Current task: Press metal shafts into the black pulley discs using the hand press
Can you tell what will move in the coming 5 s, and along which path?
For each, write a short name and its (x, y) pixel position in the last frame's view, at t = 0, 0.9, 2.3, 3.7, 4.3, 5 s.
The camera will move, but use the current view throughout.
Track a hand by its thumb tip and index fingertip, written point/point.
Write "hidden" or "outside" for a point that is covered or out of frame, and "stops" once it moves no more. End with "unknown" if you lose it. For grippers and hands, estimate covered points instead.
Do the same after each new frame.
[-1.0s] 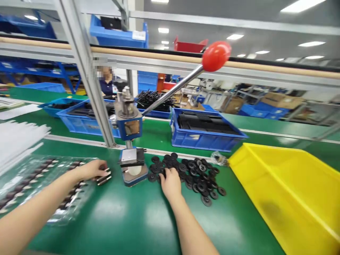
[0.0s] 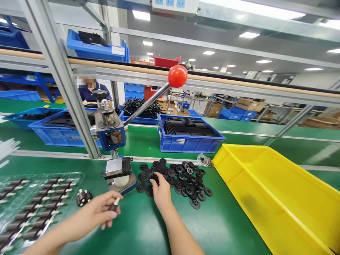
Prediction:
metal shaft with dark sleeve: (114, 206) (132, 199) (129, 195) (127, 204) stops
black pulley disc: (154, 179) (137, 196) (129, 195) (132, 199) stops
black pulley disc: hidden hidden (141, 201) (133, 198) (134, 201) (132, 203)
left hand: (118, 211)/(122, 199) (135, 200)/(137, 199) (133, 199)/(133, 196) (135, 204)/(137, 196) stops
right hand: (153, 180)/(153, 173) (137, 199)/(132, 189) (137, 208)/(140, 195) (132, 206)/(134, 191) stops

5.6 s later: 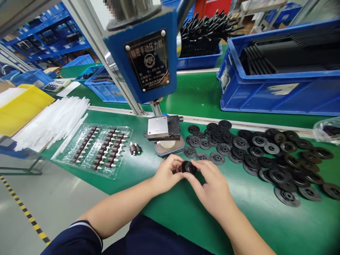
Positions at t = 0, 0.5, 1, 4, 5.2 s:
metal shaft with dark sleeve: (179, 168) (174, 168) (142, 132) hidden hidden
black pulley disc: (185, 167) (181, 170) (149, 141) hidden hidden
black pulley disc: (190, 168) (185, 173) (153, 146) hidden hidden
press lever with red knob: (184, 10) (184, 10) (184, 10) (261, 83) (247, 96)
left hand: (188, 175)/(184, 164) (190, 176)/(182, 166) (154, 143)/(154, 129) (163, 121)/(165, 109) (164, 121)/(163, 110)
right hand: (187, 174)/(189, 162) (204, 156)/(199, 165) (199, 158)/(199, 164) unknown

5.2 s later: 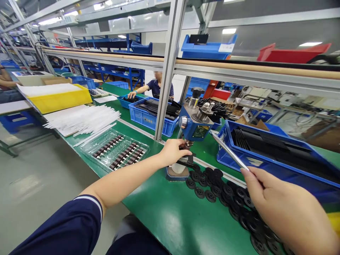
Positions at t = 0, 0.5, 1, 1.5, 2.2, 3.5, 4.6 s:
press lever with red knob: (235, 158) (234, 156) (232, 154) (227, 156) (225, 158) (223, 161) (228, 159)

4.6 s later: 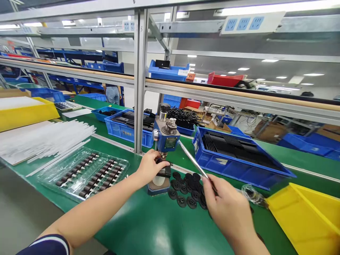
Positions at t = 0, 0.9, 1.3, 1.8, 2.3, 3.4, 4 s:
press lever with red knob: (195, 164) (185, 128) stops
left hand: (168, 162)/(162, 161) (168, 197)/(170, 203) (171, 197)/(173, 203) (170, 195)/(172, 201) (169, 193)/(171, 198) (169, 190)/(170, 204) (171, 195)/(171, 212)
right hand: (204, 181)/(205, 177) (166, 208)/(170, 201) (168, 208)/(172, 202) (168, 208)/(171, 199) (179, 204)/(178, 202) (175, 206)/(176, 199) (171, 209)/(176, 197)

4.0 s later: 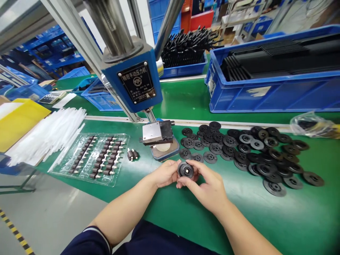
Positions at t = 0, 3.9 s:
left hand: (181, 160)/(186, 176) (133, 150)/(131, 147)

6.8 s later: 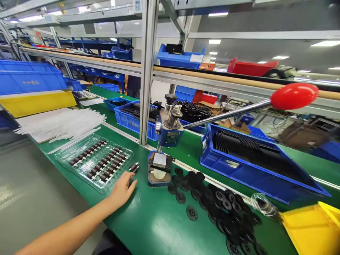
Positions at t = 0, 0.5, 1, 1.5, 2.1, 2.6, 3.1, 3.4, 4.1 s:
metal shaft with dark sleeve: hidden hidden hidden (135, 163) (158, 197) (163, 200) (163, 198) (160, 200) (161, 193)
black pulley disc: (192, 212) (192, 212) (193, 213) (195, 216) (185, 210) (171, 194) (168, 192) (165, 194) (162, 193)
left hand: (136, 180)/(137, 174) (137, 172)/(137, 165) (135, 173)/(136, 166) (133, 165)/(135, 162) (161, 204)/(161, 198) (165, 207)/(166, 200) (165, 204)/(166, 198) (165, 203)/(164, 198) (164, 202)/(160, 196)

